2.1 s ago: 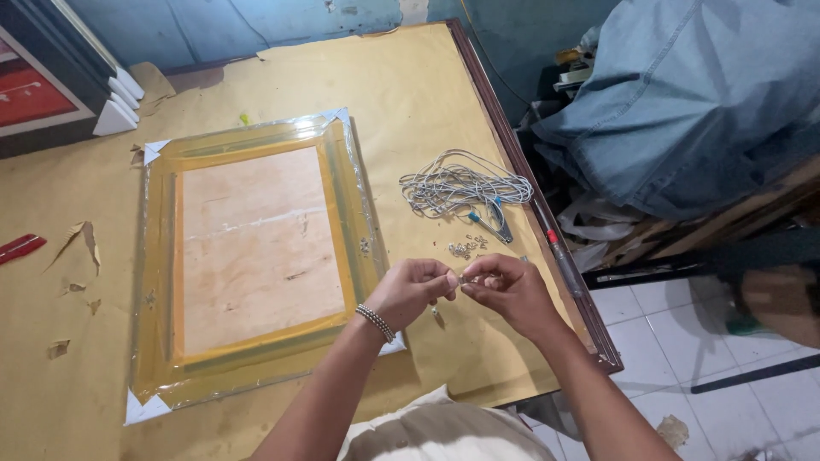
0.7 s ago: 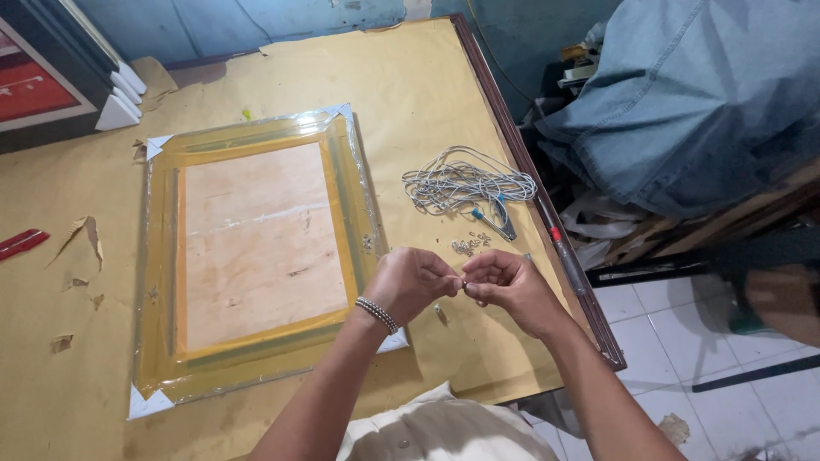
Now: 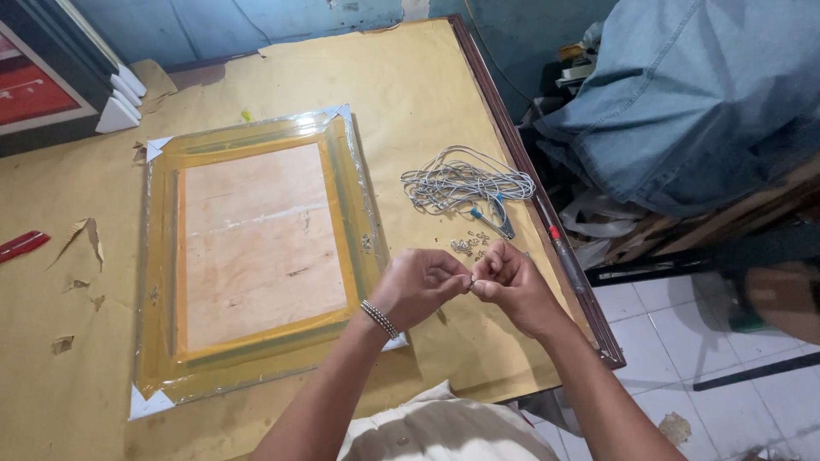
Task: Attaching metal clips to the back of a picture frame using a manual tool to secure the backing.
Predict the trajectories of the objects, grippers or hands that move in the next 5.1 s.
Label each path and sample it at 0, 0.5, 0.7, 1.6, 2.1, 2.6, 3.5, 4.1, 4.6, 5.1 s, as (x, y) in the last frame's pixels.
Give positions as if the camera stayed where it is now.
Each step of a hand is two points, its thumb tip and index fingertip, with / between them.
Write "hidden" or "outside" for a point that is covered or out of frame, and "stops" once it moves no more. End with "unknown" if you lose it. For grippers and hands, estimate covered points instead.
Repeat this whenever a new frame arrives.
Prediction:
small metal hanger clip: (471, 282) (474, 277) (472, 274) (471, 282) (459, 288) (457, 299) (355, 287) (319, 298) (332, 278) (365, 257)
tiny metal screw: hidden hidden hidden hidden hidden (482, 258) (366, 295) (320, 298) (333, 276) (366, 254)
left hand: (468, 284)/(469, 279) (468, 285)/(467, 275) (468, 276)/(467, 273) (480, 290)/(478, 278) (455, 294)/(459, 285) (457, 303)/(460, 295) (353, 292)/(352, 282) (315, 303)/(319, 294) (332, 288)/(333, 277) (366, 265)/(359, 264)
right hand: (471, 286)/(494, 267) (476, 281)/(504, 265) (473, 279)/(501, 266) (472, 286)/(478, 277) (528, 271)/(528, 263) (487, 258)/(490, 260) (370, 299)/(366, 290) (321, 309)/(322, 295) (333, 283)/(340, 275) (376, 257)/(376, 267)

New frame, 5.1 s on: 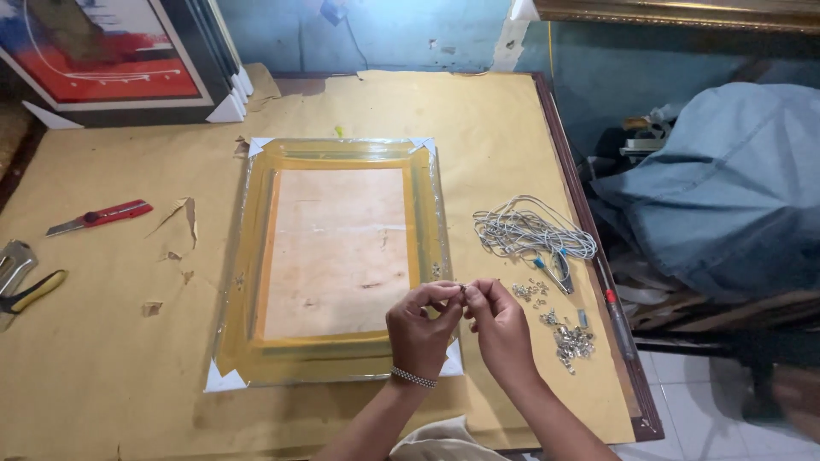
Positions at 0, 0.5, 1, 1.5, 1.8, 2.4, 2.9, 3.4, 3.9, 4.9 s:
clear-handled screwdriver with red collar: (615, 312) (615, 312) (615, 301) (579, 301) (465, 303) (445, 297) (380, 287) (418, 308) (424, 310) (506, 285)
small metal hanger clip: (461, 289) (455, 291) (452, 306) (442, 303) (429, 290) (408, 271) (348, 257) (389, 271) (404, 282) (437, 270)
left hand: (462, 296)/(458, 295) (454, 296)/(449, 296) (448, 308)/(440, 308) (441, 304)/(439, 301) (427, 294)/(428, 293) (404, 276)/(405, 272) (342, 262)/(345, 258) (382, 274)/(386, 272) (401, 285)/(404, 286) (435, 280)/(438, 275)
right hand: (471, 291)/(466, 300) (480, 284)/(466, 314) (608, 317)/(625, 314) (576, 313)/(578, 299) (471, 296)/(469, 292) (466, 273)/(458, 288) (510, 274)/(500, 258) (467, 298)/(440, 288) (455, 291)/(429, 272) (517, 306)/(514, 281)

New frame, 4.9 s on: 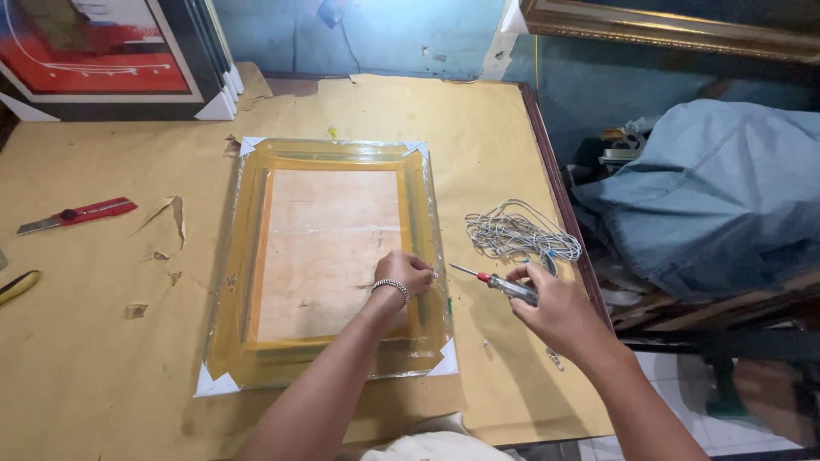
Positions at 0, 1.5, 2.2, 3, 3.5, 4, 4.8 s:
clear-handled screwdriver with red collar: (505, 286) (465, 263) (463, 257) (455, 259) (457, 264) (471, 261) (470, 259)
right hand: (516, 306)/(511, 282) (476, 272)/(463, 258) (474, 260)/(457, 256) (448, 248)/(461, 261) (465, 262)/(458, 269) (487, 269)/(466, 230) (492, 255)/(469, 245)

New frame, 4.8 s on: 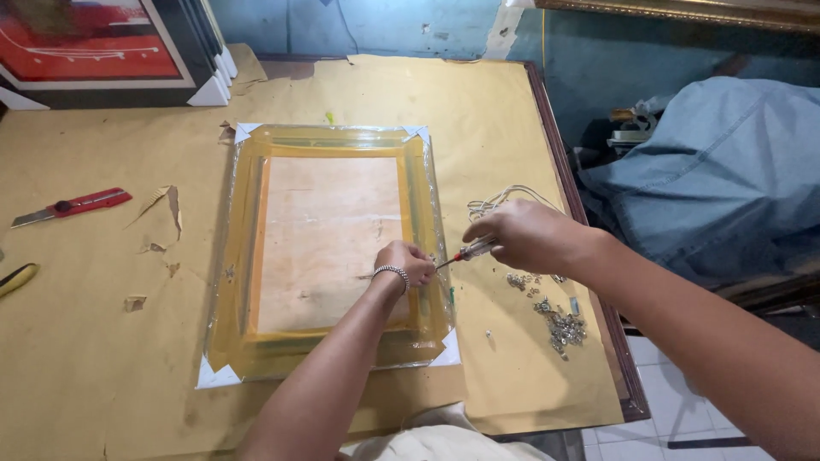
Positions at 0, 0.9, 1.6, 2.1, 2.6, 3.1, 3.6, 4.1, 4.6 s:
right hand: (495, 247)/(470, 237) (486, 248)/(459, 252) (465, 242)/(480, 236) (475, 235)/(478, 248) (472, 250)/(464, 258) (485, 254)/(466, 258) (493, 257)/(467, 240) (462, 241)/(470, 248) (462, 233)/(474, 240)

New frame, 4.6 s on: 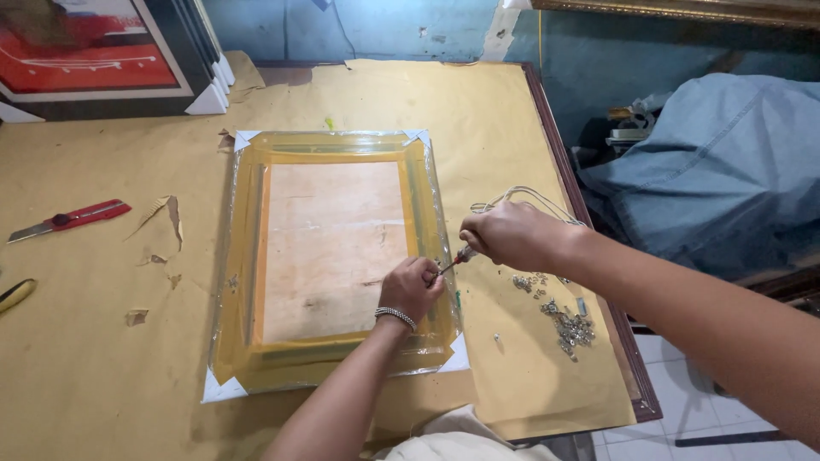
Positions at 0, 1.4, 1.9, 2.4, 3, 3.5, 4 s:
right hand: (468, 236)/(481, 243) (465, 244)/(469, 248) (481, 230)/(508, 250) (493, 251)/(470, 267) (480, 229)/(481, 243) (490, 247)/(472, 259) (471, 238)/(471, 249)

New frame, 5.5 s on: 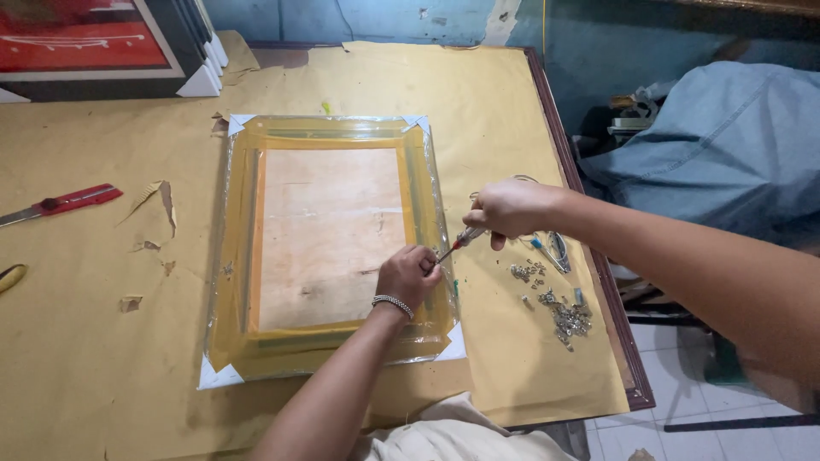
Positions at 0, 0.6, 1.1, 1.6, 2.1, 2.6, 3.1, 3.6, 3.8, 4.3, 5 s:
right hand: (469, 223)/(478, 236) (483, 227)/(465, 242) (467, 229)/(466, 244) (487, 237)/(467, 220) (492, 223)/(472, 228) (494, 220)/(473, 228) (495, 220)/(478, 232) (499, 221)/(478, 230) (501, 223)/(477, 231) (481, 233)/(475, 236) (476, 240)/(486, 240)

